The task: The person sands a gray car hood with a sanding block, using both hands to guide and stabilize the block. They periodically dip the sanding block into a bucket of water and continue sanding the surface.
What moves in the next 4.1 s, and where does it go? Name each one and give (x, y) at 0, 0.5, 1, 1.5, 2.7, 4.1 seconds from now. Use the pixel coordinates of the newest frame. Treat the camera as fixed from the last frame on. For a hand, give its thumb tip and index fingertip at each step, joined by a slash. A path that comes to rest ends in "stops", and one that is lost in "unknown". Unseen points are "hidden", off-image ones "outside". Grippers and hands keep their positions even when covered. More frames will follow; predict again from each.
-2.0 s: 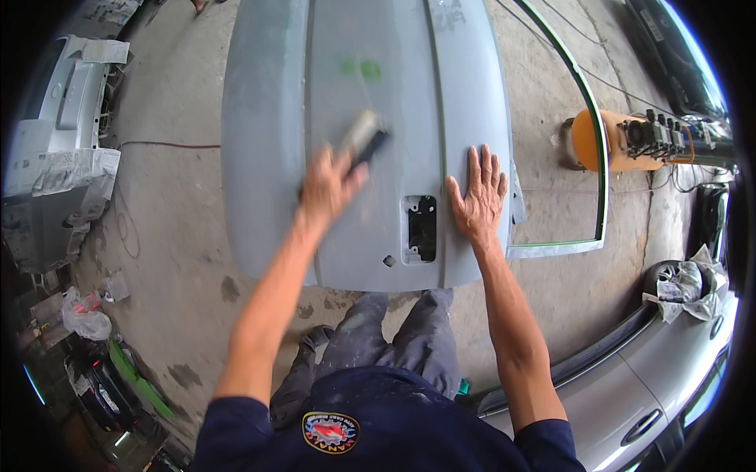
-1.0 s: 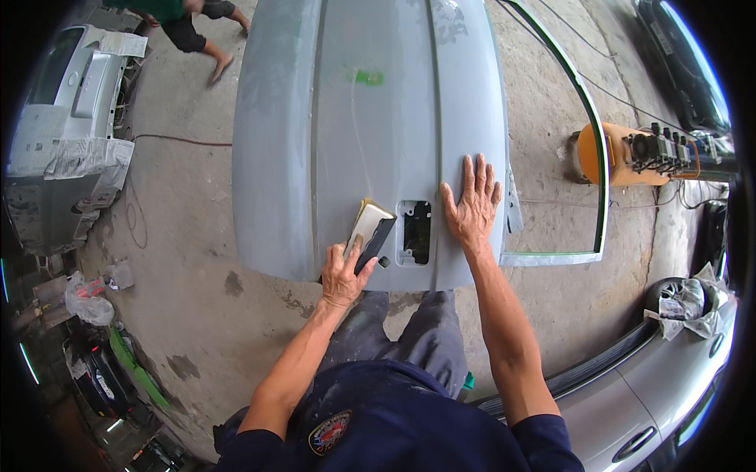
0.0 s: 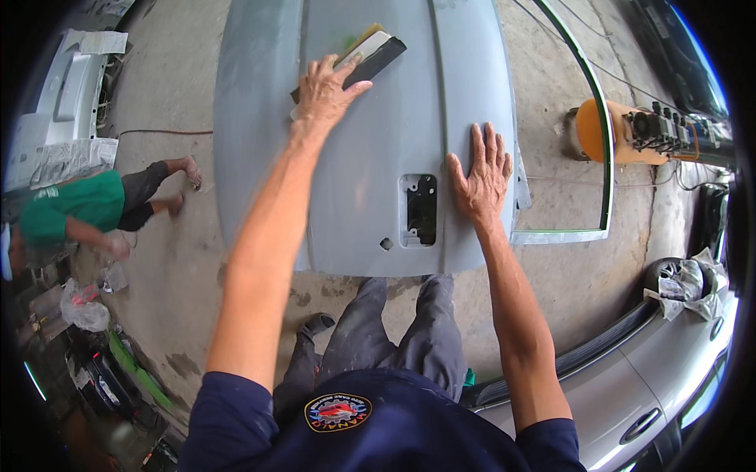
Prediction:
sanding block wrapped in sandpaper: (352, 68) (348, 150) (338, 222) (328, 231) (359, 240) (353, 52)
left hand: (371, 88)/(353, 62) (364, 167)/(350, 148) (353, 232)/(334, 209) (348, 239)/(328, 218) (370, 249)/(356, 227) (371, 64)/(352, 50)

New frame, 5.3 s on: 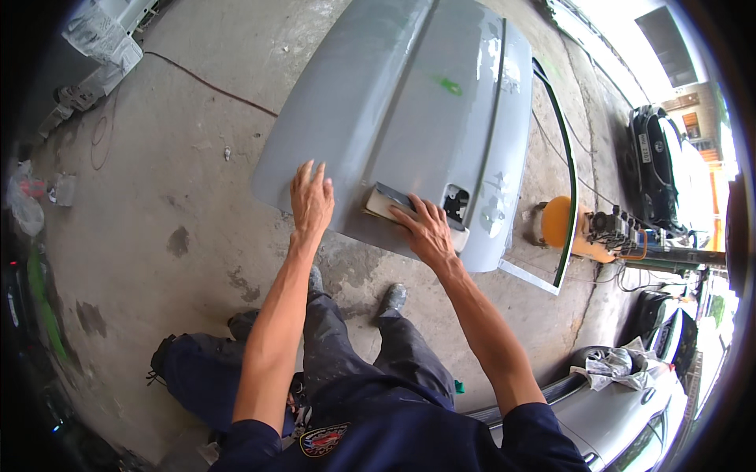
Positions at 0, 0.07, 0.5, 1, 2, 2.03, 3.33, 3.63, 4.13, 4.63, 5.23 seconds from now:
sanding block wrapped in sandpaper: (411, 215) (408, 219) (441, 109) (427, 158) (398, 231) (404, 215) (433, 114) (413, 216) (426, 184) (408, 162) (432, 117)
left hand: (327, 180)/(323, 164) (330, 173)/(323, 154) (336, 170)/(327, 147) unknown
right hand: (397, 236)/(393, 207) (399, 238)/(393, 214) (429, 120)/(426, 101) (417, 160)/(407, 140) (387, 233)/(387, 211) (389, 227)/(389, 205) (416, 114)/(420, 96) (402, 226)/(401, 202) (411, 180)/(423, 159) (397, 166)/(398, 147) (413, 116)/(418, 99)

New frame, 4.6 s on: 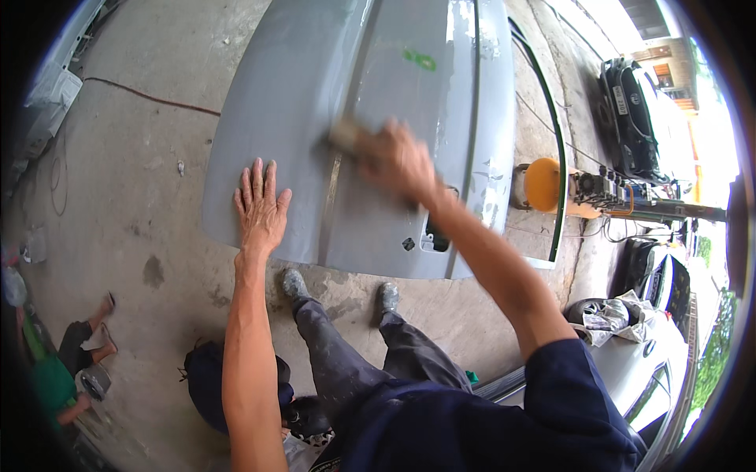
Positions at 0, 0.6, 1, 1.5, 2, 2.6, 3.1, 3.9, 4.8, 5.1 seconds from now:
sanding block wrapped in sandpaper: (380, 159) (403, 99) (374, 161) (376, 170) (396, 163) (392, 170) (380, 181) (367, 190) (370, 204) (380, 130)
left hand: (288, 189)/(272, 163) (289, 188)/(268, 163) (377, 160)/(345, 153) (375, 142)/(317, 145) (381, 156)/(356, 152) (363, 157)/(376, 158) (366, 171)/(356, 160) (388, 205)/(358, 162) (380, 215)/(366, 171) (399, 134)/(376, 99)
right hand: (367, 166)/(366, 143) (379, 101)/(383, 79) (394, 195)/(400, 166) (388, 229)/(416, 182) (395, 224)/(416, 191) (389, 231)/(412, 189) (391, 230)/(440, 191) (426, 206)/(447, 176) (443, 183)/(464, 153) (446, 185)/(466, 154)

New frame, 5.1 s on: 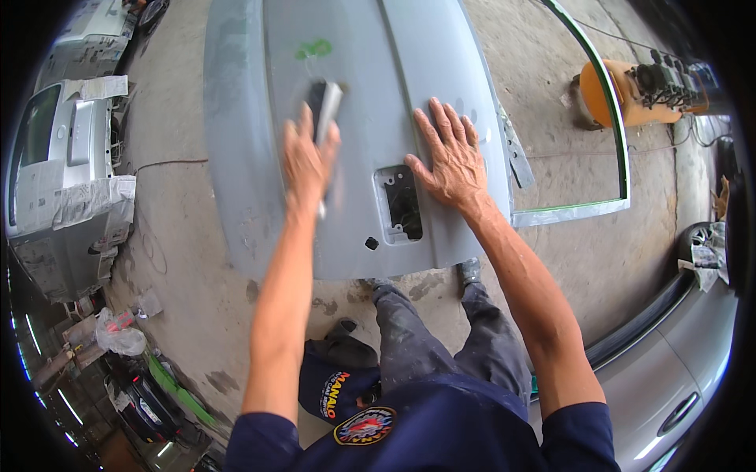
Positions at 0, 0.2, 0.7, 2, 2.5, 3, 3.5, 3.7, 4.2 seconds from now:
sanding block wrapped in sandpaper: (320, 136) (354, 238) (350, 244) (356, 243) (328, 168) (306, 120) (312, 94) (362, 206) (320, 142)
left hand: (337, 130)/(303, 109) (368, 240)/(340, 206) (369, 242)/(330, 216) (369, 257)/(358, 225) (344, 170)/(324, 142) (321, 108)/(292, 96) (334, 83)/(309, 64) (371, 218)/(350, 184) (336, 133)/(303, 121)

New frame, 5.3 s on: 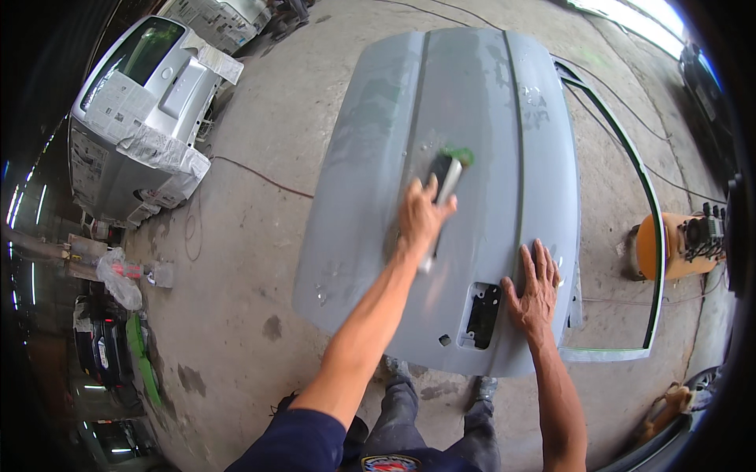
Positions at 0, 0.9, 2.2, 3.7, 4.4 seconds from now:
sanding block wrapped in sandpaper: (438, 203) (429, 284) (439, 178) (433, 175) (425, 233)
left hand: (457, 204)/(435, 176) (432, 298)/(441, 270) (453, 186)/(438, 157) (449, 183)/(446, 157) (437, 240)/(421, 208)

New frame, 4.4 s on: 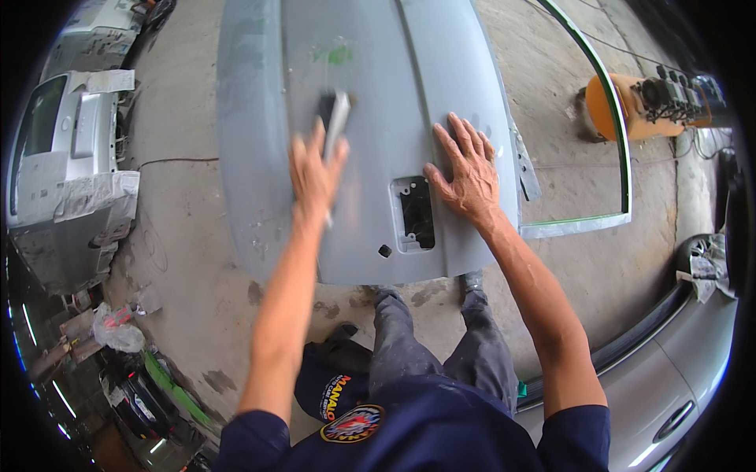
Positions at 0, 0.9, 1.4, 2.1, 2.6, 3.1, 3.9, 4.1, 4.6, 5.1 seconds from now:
sanding block wrapped in sandpaper: (331, 147) (321, 205) (343, 262) (354, 188) (367, 242) (368, 254) (324, 72) (322, 80) (318, 132) (344, 156)
left hand: (345, 149)/(318, 124) (335, 199)/(308, 180) (359, 275)/(339, 249) (365, 187)/(342, 157) (379, 242)/(363, 213) (374, 251)/(363, 219) (340, 78)/(321, 57) (342, 88)/(326, 65) (335, 141)/(320, 116) (360, 153)/(333, 132)

